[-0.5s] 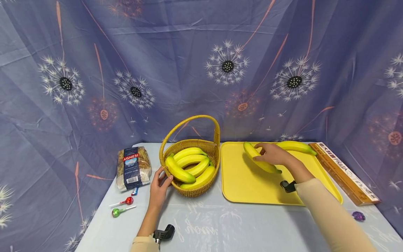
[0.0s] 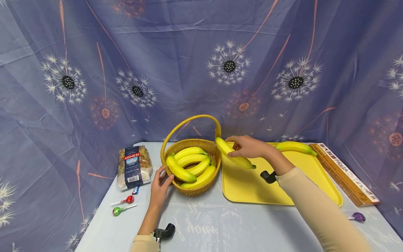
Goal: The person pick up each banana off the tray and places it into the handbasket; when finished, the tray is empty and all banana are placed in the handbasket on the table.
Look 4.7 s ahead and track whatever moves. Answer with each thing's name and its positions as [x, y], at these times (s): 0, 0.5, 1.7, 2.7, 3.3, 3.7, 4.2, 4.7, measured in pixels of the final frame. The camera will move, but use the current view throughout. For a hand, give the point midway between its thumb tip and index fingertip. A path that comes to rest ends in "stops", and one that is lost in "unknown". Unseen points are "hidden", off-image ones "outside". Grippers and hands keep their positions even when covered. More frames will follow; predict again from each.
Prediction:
yellow banana with green tip: [233, 155] [211, 153] [185, 164] stops
yellow banana with green tip: [295, 146] [295, 146] [295, 146] [295, 146] [295, 146] [293, 144] [290, 145] [273, 155]
right hand: [227, 149] [201, 144] [178, 155] [234, 144] [277, 144] [275, 148] [282, 151] [272, 158]

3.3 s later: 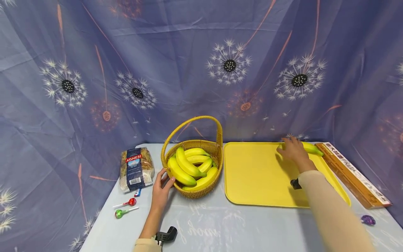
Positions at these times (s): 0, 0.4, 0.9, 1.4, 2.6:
yellow banana with green tip: [305, 147] [296, 145] [294, 146] [276, 156] hidden
right hand: [281, 144] [279, 148] [286, 151] [276, 158] unknown

